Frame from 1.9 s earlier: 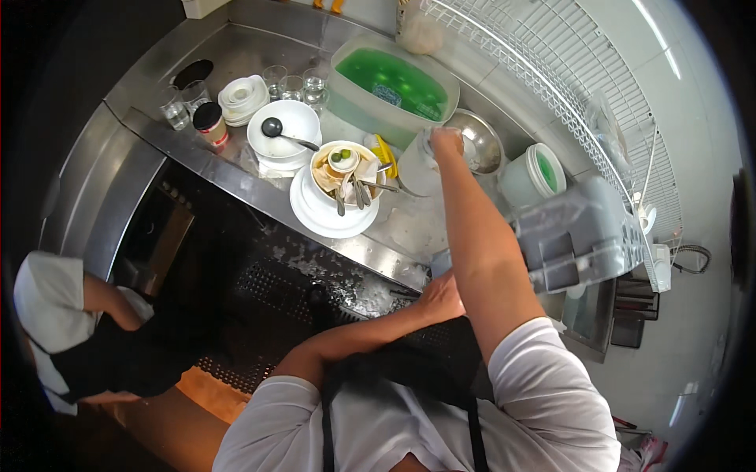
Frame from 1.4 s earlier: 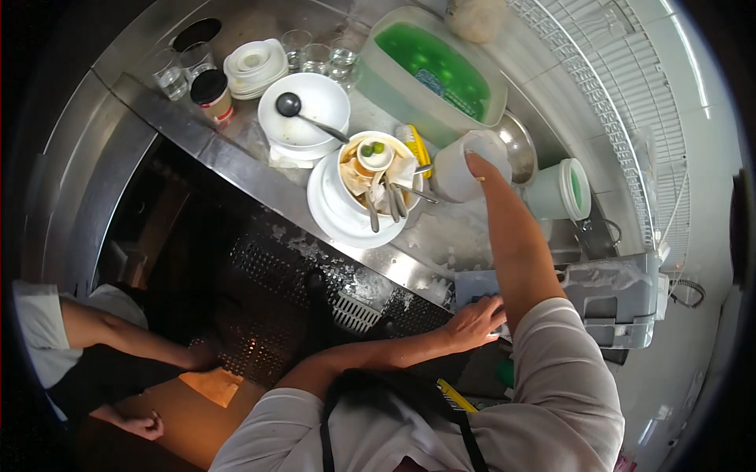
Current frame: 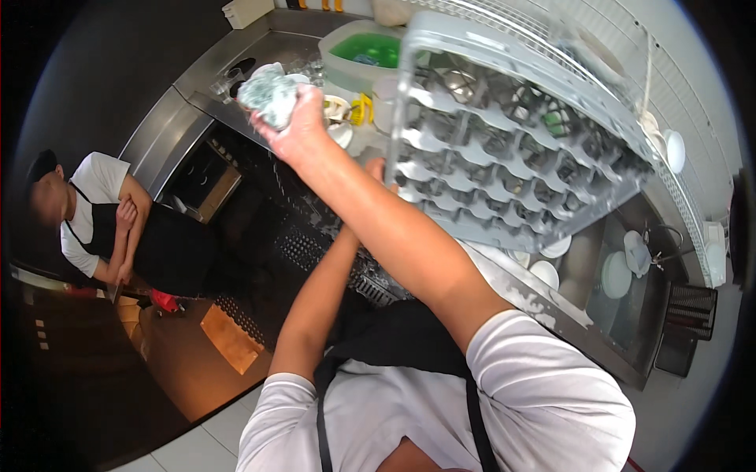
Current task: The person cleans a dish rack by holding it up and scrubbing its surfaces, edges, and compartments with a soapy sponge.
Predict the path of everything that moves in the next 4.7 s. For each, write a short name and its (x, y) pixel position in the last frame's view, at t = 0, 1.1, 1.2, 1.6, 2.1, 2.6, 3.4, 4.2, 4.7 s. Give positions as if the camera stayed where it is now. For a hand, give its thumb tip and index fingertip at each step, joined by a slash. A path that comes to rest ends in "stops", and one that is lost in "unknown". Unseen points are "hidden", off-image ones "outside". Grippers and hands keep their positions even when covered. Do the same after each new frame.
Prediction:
gray plastic dish rack: (508, 136) (467, 150) (455, 149) (438, 158) (416, 156) (440, 156) (511, 173) (482, 180) (507, 165)
soapy green sponge: (272, 94) (509, 237) (498, 236) (480, 227) hidden hidden (385, 252) hidden hidden
left hand: (393, 186)/(386, 165) (369, 229)/(346, 211) (368, 238)/(346, 222) (386, 263)/(370, 256) (405, 269)/(377, 266) (411, 264)/(371, 245) (496, 128)/(484, 59) (469, 147)/(438, 64) (493, 143)/(469, 62)
right hand: (299, 82)/(278, 74) (522, 229)/(512, 221) (511, 227)/(500, 219) (492, 218)/(477, 211) (396, 265)/(391, 254) (385, 248)/(381, 231) (383, 255)/(383, 251) (354, 234)/(346, 219) (378, 241)/(367, 228)

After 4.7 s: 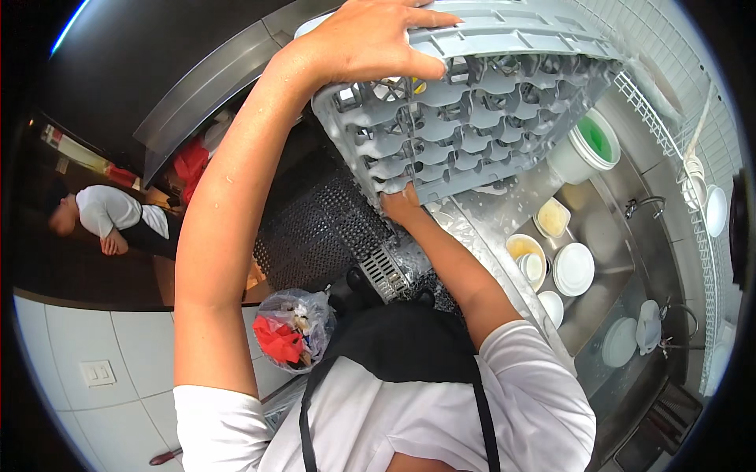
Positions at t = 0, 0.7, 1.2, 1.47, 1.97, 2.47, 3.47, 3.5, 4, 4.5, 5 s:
gray plastic dish rack: (461, 106) (458, 103) (447, 103) (443, 113) (461, 121) (456, 122) (452, 119) (452, 120) (455, 117) (448, 120) (453, 114)
soapy green sponge: hidden hidden hidden (382, 203) (378, 198) (387, 196) (447, 189) (448, 187) (388, 197) (380, 201) hidden
left hand: (430, 72)/(436, 13) (428, 70)/(434, 13) (439, 65)/(436, 7) (420, 65)/(417, 9) (427, 60)/(426, 5) (435, 66)/(428, 8) (417, 62)/(414, 5) (416, 62)/(412, 5) (420, 59)/(420, 4) (418, 60)/(419, 6) (417, 61)/(413, 7)
right hand: (382, 195)/(377, 180) (380, 195)/(377, 179) (381, 199)/(377, 184) (385, 210)/(384, 199) (385, 206)/(381, 194) (386, 205)/(387, 198) (429, 202)/(428, 191) (431, 200)/(430, 190) (386, 203)/(387, 196) (387, 208)/(381, 195) (378, 187)/(380, 175)

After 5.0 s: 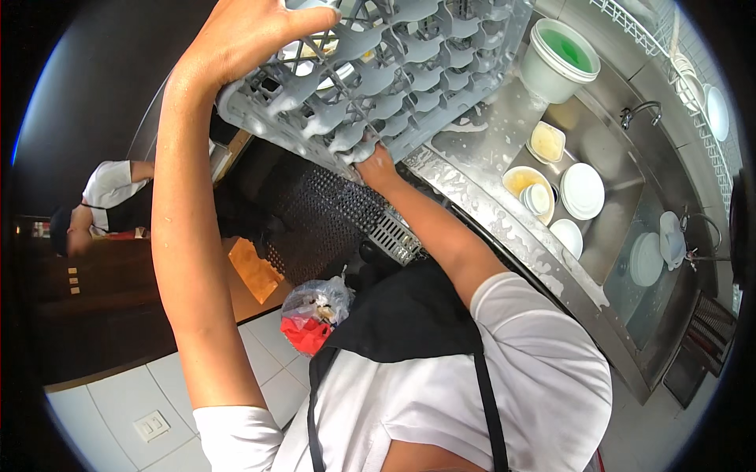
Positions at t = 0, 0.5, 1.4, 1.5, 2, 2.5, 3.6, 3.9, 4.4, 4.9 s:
gray plastic dish rack: (380, 65) (365, 65) (387, 60) (385, 56) (386, 57) (370, 58) (382, 64) (386, 65) (390, 69) (392, 60)
soapy green sponge: hidden hidden hidden hidden hidden hidden hidden (381, 166) (433, 148) hidden
left hand: (312, 26)/outside (327, 30)/outside (311, 34)/outside (316, 35)/outside (326, 39)/outside (325, 36)/outside (316, 28)/outside (320, 30)/outside (318, 26)/outside (363, 4)/outside
right hand: (353, 160)/(352, 147) (356, 151)/(350, 137) (353, 165)/(342, 148) (356, 169)/(345, 152) (348, 163)/(340, 145) (344, 162)/(337, 142) (356, 167)/(349, 152) (379, 180)/(370, 169) (424, 159)/(419, 142) (378, 137)/(376, 121)

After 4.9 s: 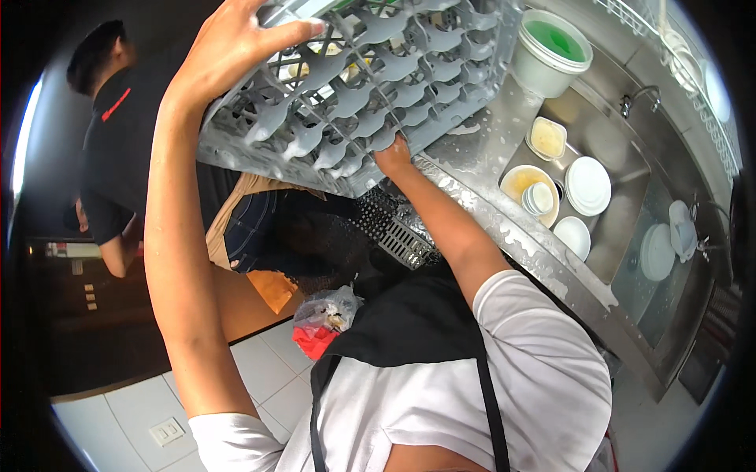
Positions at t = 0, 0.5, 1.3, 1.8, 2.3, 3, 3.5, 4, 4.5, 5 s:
gray plastic dish rack: (360, 80) (345, 80) (358, 71) (359, 73) (348, 75) (339, 78) (330, 79) (340, 87) (359, 89) (354, 92)
right hand: (376, 146)/(374, 130) (374, 149)/(372, 139) (383, 151)/(379, 140) (381, 149)/(379, 139) (382, 139)/(384, 129) (401, 162)/(403, 148) (393, 142)/(395, 136) (388, 145)/(389, 142) (404, 171)/(398, 157) (411, 175)/(407, 162)

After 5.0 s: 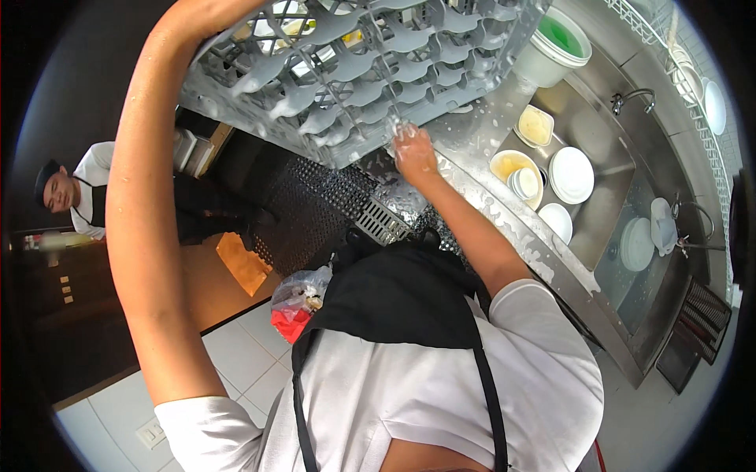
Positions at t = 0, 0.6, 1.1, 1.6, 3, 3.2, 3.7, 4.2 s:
gray plastic dish rack: (366, 57) (350, 50) (367, 42) (376, 37) (377, 38) (375, 36) (379, 36) (400, 42)
soapy green sponge: (402, 131) (414, 121) (402, 116) hidden hidden hidden hidden (419, 131)
right hand: (398, 153)/(394, 140) (412, 133)/(413, 125) (405, 123)/(402, 111) (385, 119)/(384, 112) (387, 100)/(380, 82) (389, 117)/(387, 114) (388, 124)/(388, 122) (425, 143)/(420, 131)

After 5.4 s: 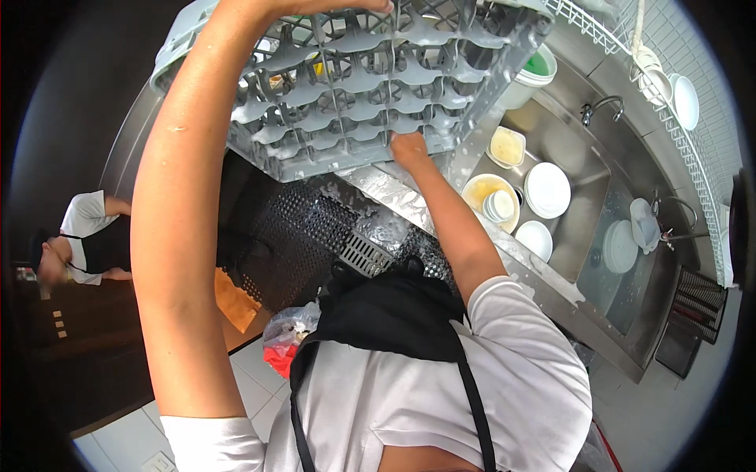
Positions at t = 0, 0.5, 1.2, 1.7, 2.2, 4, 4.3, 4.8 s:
gray plastic dish rack: (360, 77) (339, 70) (333, 63) (342, 65) (352, 70) (355, 63) (364, 63) (376, 85)
soapy green sponge: hidden hidden hidden hidden (397, 157) (427, 144) (435, 149) (416, 200)
left hand: (380, 8)/outside (366, 1)/outside outside outside outside outside outside outside
right hand: (393, 144)/(394, 142) (385, 132)/(386, 122) (393, 148)/(394, 142) (397, 138)/(396, 130) (392, 176)/(385, 158) (432, 144)/(430, 142) (428, 156)/(427, 148) (416, 215)/(410, 198)

